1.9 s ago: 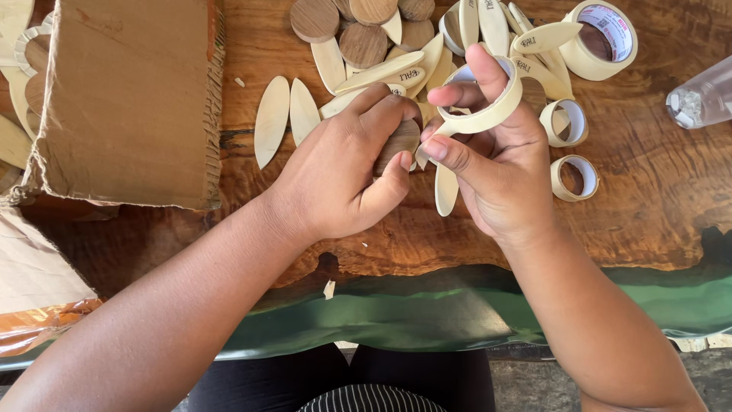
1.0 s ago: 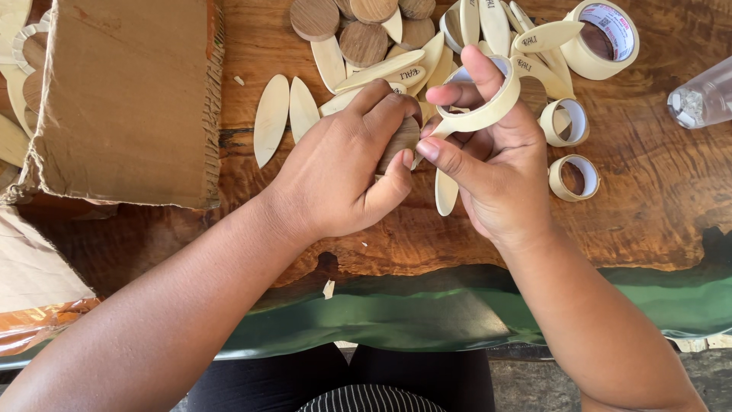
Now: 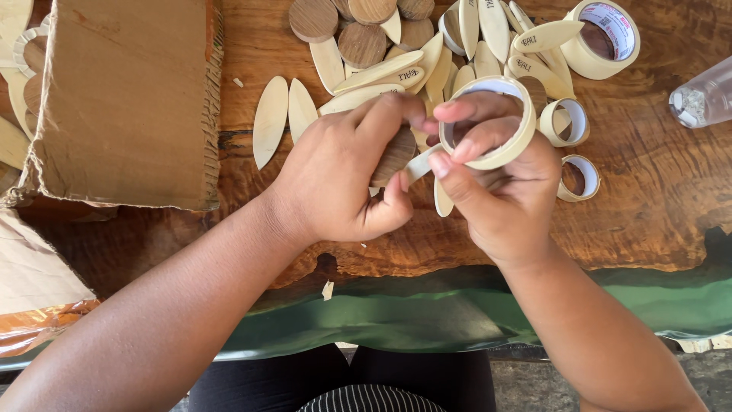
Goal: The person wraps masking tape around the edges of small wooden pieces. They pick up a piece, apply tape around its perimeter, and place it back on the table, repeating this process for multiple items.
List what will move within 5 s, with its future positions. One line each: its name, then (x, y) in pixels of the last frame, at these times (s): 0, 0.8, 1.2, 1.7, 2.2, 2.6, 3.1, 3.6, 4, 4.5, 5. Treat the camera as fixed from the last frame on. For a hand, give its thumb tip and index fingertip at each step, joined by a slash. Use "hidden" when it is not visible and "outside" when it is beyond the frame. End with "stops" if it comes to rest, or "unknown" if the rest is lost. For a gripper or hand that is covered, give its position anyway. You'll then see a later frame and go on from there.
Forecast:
round brown wooden disc: (392, 157) (394, 165) (393, 165) (396, 166) (396, 166) (391, 165) (384, 131) (394, 128) (413, 126) (420, 132) (423, 135)
narrow masking tape roll: (487, 122) (490, 132) (490, 132) (489, 128) (487, 127) (476, 124) (473, 98) (470, 104) (497, 105) (518, 97) (516, 96)
left hand: (409, 180)/(420, 123) (413, 190)/(407, 122) (410, 191)/(404, 125) (411, 195)/(408, 127) (413, 197)/(408, 129) (426, 174)/(402, 127) (426, 135)/(382, 79) (410, 139)/(387, 87) (429, 152)/(374, 103) (435, 168)/(371, 110) (435, 172)/(374, 116)
right hand: (436, 159)/(458, 158) (436, 163)/(464, 169) (435, 165)/(462, 169) (436, 161)/(461, 166) (434, 161)/(460, 165) (428, 159)/(447, 157) (428, 131)/(445, 100) (434, 129)/(435, 81) (451, 119)/(498, 36) (473, 114)/(520, 37) (471, 115)/(511, 39)

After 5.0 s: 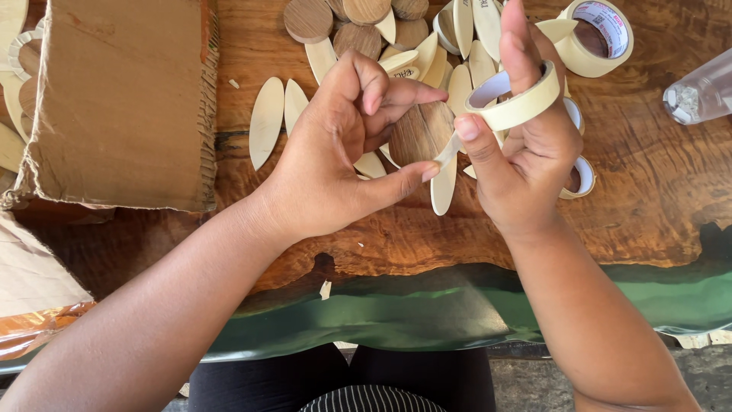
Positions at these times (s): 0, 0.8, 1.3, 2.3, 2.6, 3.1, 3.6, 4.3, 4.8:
round brown wooden disc: (421, 135) (405, 130) (403, 129) (411, 132) (412, 135) stops
narrow masking tape roll: (512, 96) (485, 106) (474, 115) (507, 97) (506, 98) (508, 98) (514, 95) (516, 96) (506, 100)
left hand: (434, 172)/(373, 117) (429, 154)/(402, 95) (425, 157)/(392, 78) (425, 168)/(368, 102) (427, 173)/(372, 106) (426, 176)/(366, 111) (426, 172)/(367, 113) (427, 175)/(366, 118) (418, 170)/(371, 120)
right hand: (468, 115)/(507, 40) (431, 130)/(460, 69) (471, 132)/(458, 58) (460, 119)/(501, 32) (458, 119)/(496, 34) (458, 119)/(496, 36) (463, 115)/(506, 34) (464, 115)/(512, 35) (461, 124)/(500, 51)

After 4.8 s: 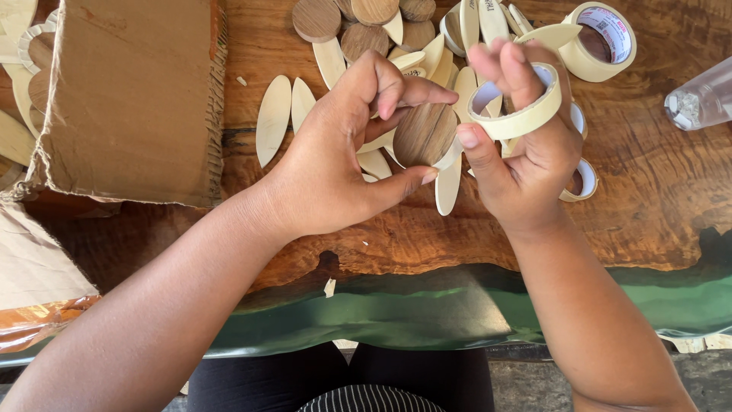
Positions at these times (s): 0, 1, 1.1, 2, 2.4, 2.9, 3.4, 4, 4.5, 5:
round brown wooden disc: (426, 136) (426, 136) (424, 138) (432, 134) (431, 132) (418, 127) (410, 117) (429, 152) stops
narrow masking tape roll: (515, 102) (502, 114) (501, 116) (528, 117) (532, 117) (508, 123) (494, 117) (524, 126) stops
left hand: (426, 170)/(383, 119) (432, 174)/(414, 97) (437, 174)/(415, 98) (445, 184)/(423, 82) (442, 172)/(427, 89) (446, 159)/(420, 76) (422, 153)/(407, 78) (435, 192)/(405, 116) (429, 195)/(395, 122) (432, 190)/(385, 125)
right hand: (469, 125)/(510, 53) (448, 136)/(488, 70) (447, 138)/(488, 73) (471, 139)/(522, 72) (478, 145)/(529, 72) (445, 145)/(502, 79) (472, 154)/(491, 72) (490, 160)/(516, 75) (486, 167)/(516, 83) (491, 162)/(519, 81)

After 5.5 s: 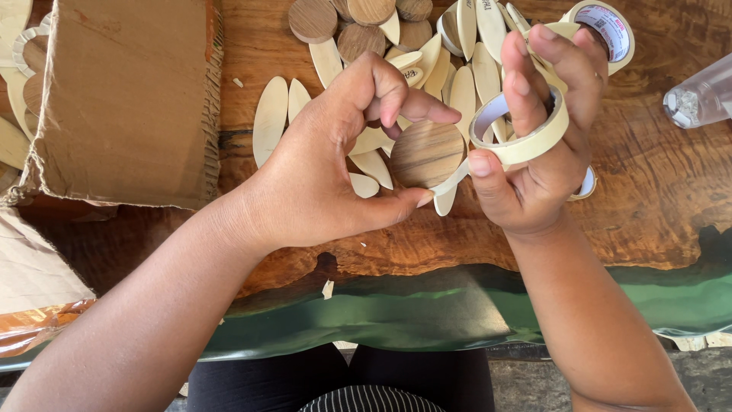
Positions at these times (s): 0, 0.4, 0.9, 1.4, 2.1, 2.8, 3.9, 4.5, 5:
round brown wooden disc: (428, 153) (425, 154) (418, 144) (413, 140) (407, 146) (421, 154) (422, 157) (414, 124) (406, 128)
narrow masking tape roll: (518, 125) (514, 124) (501, 111) (488, 120) (473, 132) (513, 116) (496, 117) (488, 105) (479, 112)
left hand: (427, 194)/(383, 129) (426, 195)/(381, 131) (415, 180)/(391, 124) (436, 177)/(411, 95) (426, 178)/(410, 107) (431, 196)/(404, 123) (427, 198)/(407, 130) (420, 166)/(405, 73) (427, 160)/(408, 100)
right hand: (485, 159)/(507, 81) (481, 157)/(500, 79) (456, 146)/(459, 83) (430, 144)/(436, 132) (454, 164)/(424, 101) (467, 146)/(502, 56) (455, 146)/(475, 62) (441, 121)/(436, 107) (421, 126)/(427, 120)

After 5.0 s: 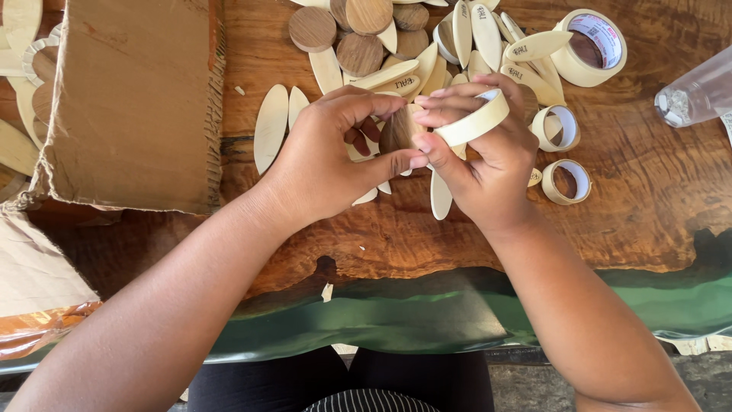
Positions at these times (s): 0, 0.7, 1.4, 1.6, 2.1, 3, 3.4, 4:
round brown wooden disc: (403, 133) (403, 141) (406, 148) (405, 149) (406, 152) (394, 140) (392, 142) (398, 148)
narrow masking tape roll: (472, 117) (478, 113) (478, 110) (477, 111) (475, 110) (454, 118) (452, 120) (472, 107)
left hand: (423, 163)/(405, 105) (419, 173)/(415, 110) (416, 182)/(420, 120) (415, 184)/(421, 123) (415, 186)/(423, 123) (413, 165)/(409, 105) (410, 169)/(403, 117) (409, 181)/(414, 119)
right hand: (416, 130)/(423, 124) (445, 130)/(453, 71) (439, 133)/(448, 71) (438, 135)/(446, 71) (436, 136)/(443, 74) (450, 139)/(424, 91) (429, 146)/(420, 89) (434, 138)/(446, 68)

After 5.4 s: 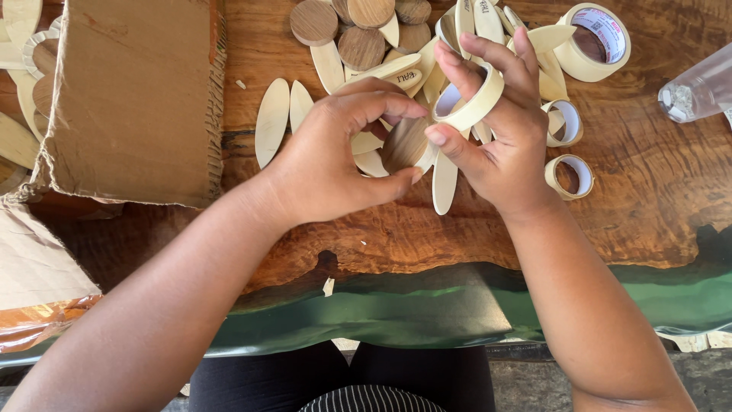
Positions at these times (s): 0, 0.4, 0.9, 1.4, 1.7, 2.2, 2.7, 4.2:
round brown wooden disc: (406, 144) (398, 143) (393, 136) (393, 136) (396, 138) (398, 139) (402, 140) (396, 131)
narrow masking tape roll: (468, 97) (457, 105) (453, 105) (465, 100) (469, 97) (464, 95) (462, 96) (449, 100)
left hand: (416, 175)/(427, 116) (417, 157)/(417, 127) (413, 163)/(412, 107) (410, 165)/(416, 111) (411, 167)/(419, 112) (412, 169)/(422, 111) (412, 169)/(425, 112) (417, 147)/(400, 110)
right hand: (430, 123)/(444, 57) (412, 131)/(426, 66) (458, 128)/(431, 70) (432, 128)/(448, 66) (434, 124)/(451, 64) (430, 120)/(447, 62) (429, 124)/(445, 61) (413, 127)/(426, 77)

